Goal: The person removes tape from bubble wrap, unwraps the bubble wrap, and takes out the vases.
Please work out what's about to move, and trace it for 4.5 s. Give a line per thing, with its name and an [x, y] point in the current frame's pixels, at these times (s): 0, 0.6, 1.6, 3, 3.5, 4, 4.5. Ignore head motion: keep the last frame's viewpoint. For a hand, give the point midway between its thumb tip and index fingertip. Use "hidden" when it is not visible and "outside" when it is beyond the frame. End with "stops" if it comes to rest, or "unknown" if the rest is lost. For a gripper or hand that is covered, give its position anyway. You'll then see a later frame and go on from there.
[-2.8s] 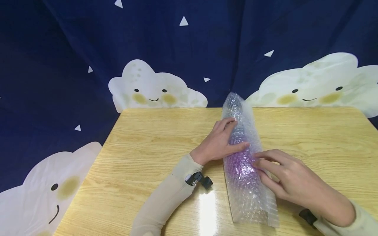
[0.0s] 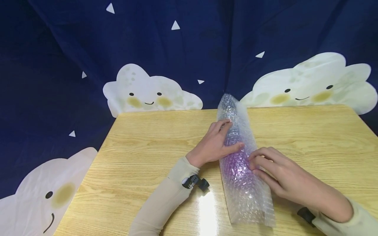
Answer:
right hand: [253, 171] [253, 172] [254, 171] [254, 156] [253, 151] [250, 152] [250, 153]

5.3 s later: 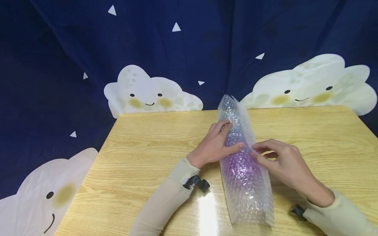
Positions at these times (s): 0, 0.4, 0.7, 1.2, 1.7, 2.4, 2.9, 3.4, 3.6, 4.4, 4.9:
clear bubble wrap sheet: [243, 162] [243, 162] [244, 162] [245, 162] [247, 162] [250, 163] [252, 163] [253, 163] [253, 163] [255, 163] [256, 163]
right hand: [254, 152] [256, 152] [256, 151] [258, 151] [260, 151] [264, 148] [266, 148] [267, 148] [267, 148] [270, 150] [273, 151]

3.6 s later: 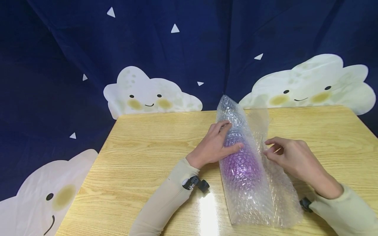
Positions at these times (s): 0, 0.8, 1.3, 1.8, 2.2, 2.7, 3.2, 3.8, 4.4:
right hand: [266, 148] [269, 150] [272, 151] [278, 153] [282, 155] [284, 154] [288, 152] [279, 152] [268, 153]

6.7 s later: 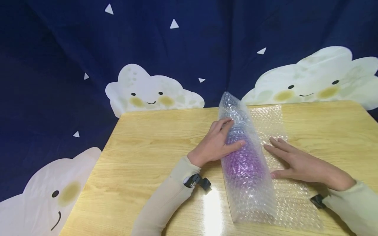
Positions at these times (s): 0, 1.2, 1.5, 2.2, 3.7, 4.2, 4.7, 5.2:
left hand: [239, 131] [239, 131] [240, 132] [241, 132] [249, 138] [254, 146] stops

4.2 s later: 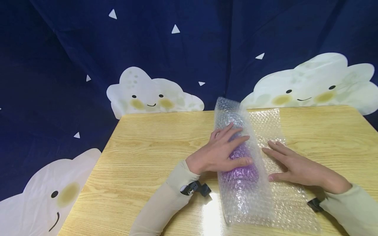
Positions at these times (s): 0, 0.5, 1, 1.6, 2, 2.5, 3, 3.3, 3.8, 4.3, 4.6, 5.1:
clear bubble wrap sheet: [256, 165] [256, 164] [256, 165] [256, 166] [255, 166] [254, 167] [253, 167] [252, 167] [251, 167] [250, 166] stops
left hand: [252, 148] [252, 149] [252, 148] [248, 147] [245, 146] [239, 144] [236, 143] [233, 144] [231, 146] unknown

